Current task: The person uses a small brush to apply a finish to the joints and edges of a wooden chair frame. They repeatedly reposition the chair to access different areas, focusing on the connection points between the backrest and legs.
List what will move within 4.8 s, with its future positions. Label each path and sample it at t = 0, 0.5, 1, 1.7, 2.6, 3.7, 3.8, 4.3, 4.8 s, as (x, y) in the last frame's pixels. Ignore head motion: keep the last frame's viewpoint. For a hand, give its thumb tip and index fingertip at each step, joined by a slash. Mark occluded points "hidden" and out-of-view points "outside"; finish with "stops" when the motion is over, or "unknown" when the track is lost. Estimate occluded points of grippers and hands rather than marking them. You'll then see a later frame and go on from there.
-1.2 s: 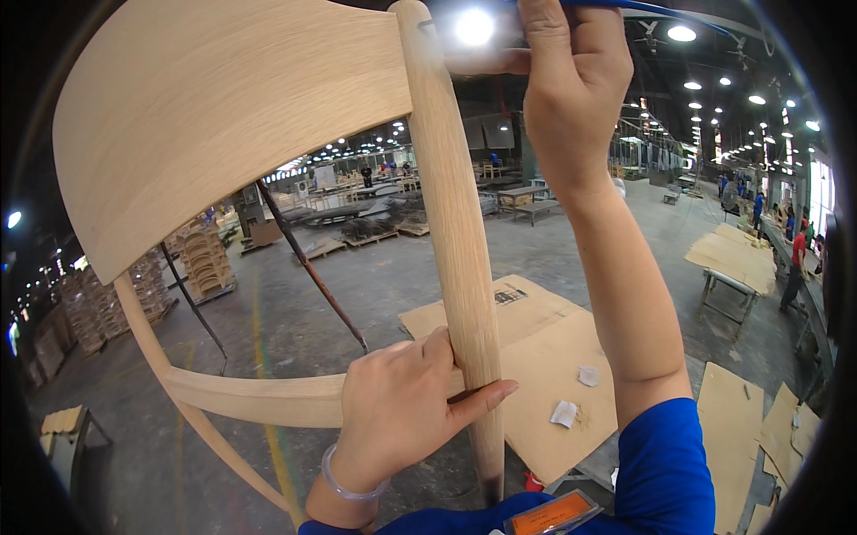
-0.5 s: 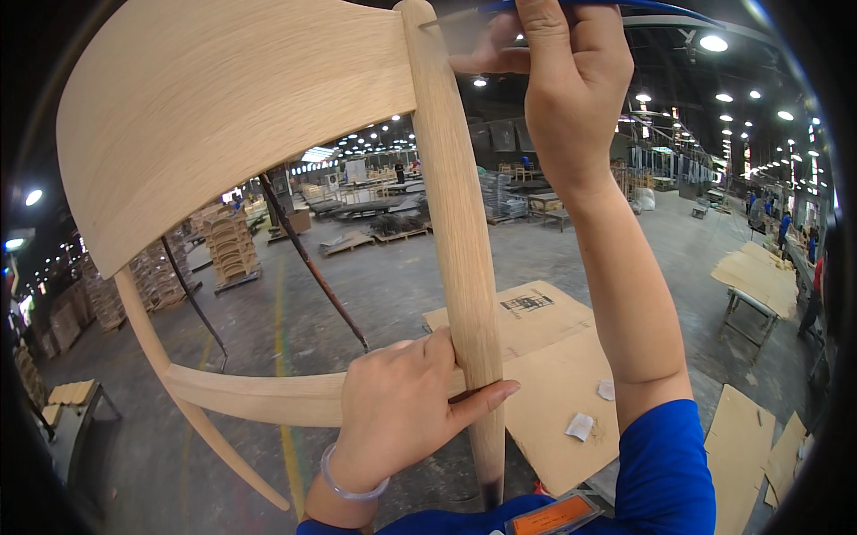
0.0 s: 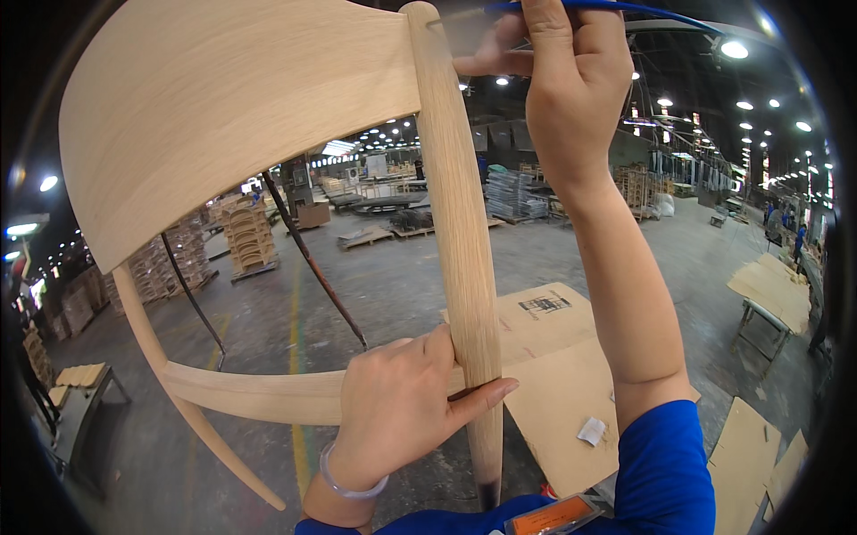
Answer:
light wooden chair frame: (260, 128) (244, 134) (218, 145) (189, 212) (163, 203) (156, 205) (154, 208) (153, 195) (152, 188)
small blue paintbrush: (578, 4) (568, 15) (529, 44) (433, 143) (398, 121) (397, 118) (390, 122) (405, 107) (414, 96)
left hand: (513, 387)/(447, 363) (509, 380)/(446, 362) (489, 366)/(420, 352) (395, 382)/(347, 372) (379, 371)/(324, 366) (381, 371)/(324, 384) (378, 371)/(322, 384) (386, 369)/(331, 363) (394, 366)/(336, 363)
right hand: outside outside/(517, 6) (486, 31)/(475, 31) (398, 132)/(393, 132) (369, 112)/(366, 111) (367, 110)/(362, 112) (362, 112)/(357, 114) (375, 95)/(370, 96) (385, 86)/(377, 87)

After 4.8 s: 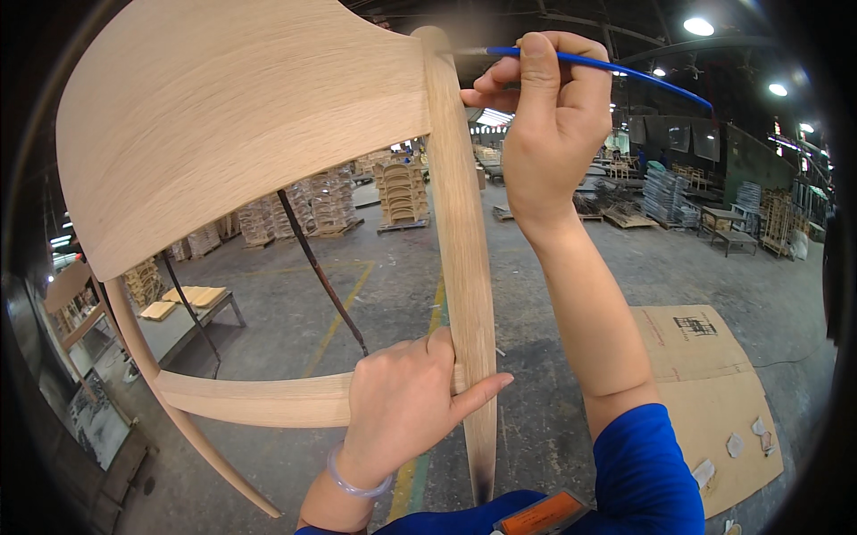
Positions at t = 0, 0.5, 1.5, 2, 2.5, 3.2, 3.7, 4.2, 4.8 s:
light wooden chair frame: (258, 147) (255, 140) (377, 242) (300, 193) (234, 152) (182, 198) (179, 218) stops
small blue paintbrush: (574, 58) (587, 57) (589, 214) (580, 331) (620, 310) (425, 116) (400, 129) (396, 106) (383, 92)
left hand: (505, 382)/(444, 360) (514, 381)/(446, 368) (443, 375)/(401, 338) (462, 349)/(425, 307) (424, 375)/(386, 356) (398, 360)/(343, 359) (387, 356)/(334, 363) (386, 361)/(333, 369) (382, 360)/(329, 370)
right hand: (533, 40)/(524, 42) (547, 36)/(539, 42) (546, 189)/(539, 194) (557, 319)/(551, 317) (599, 297)/(590, 283) (390, 104)/(388, 98) (380, 119)/(380, 113) (365, 102)/(358, 101) (349, 93)/(342, 96)

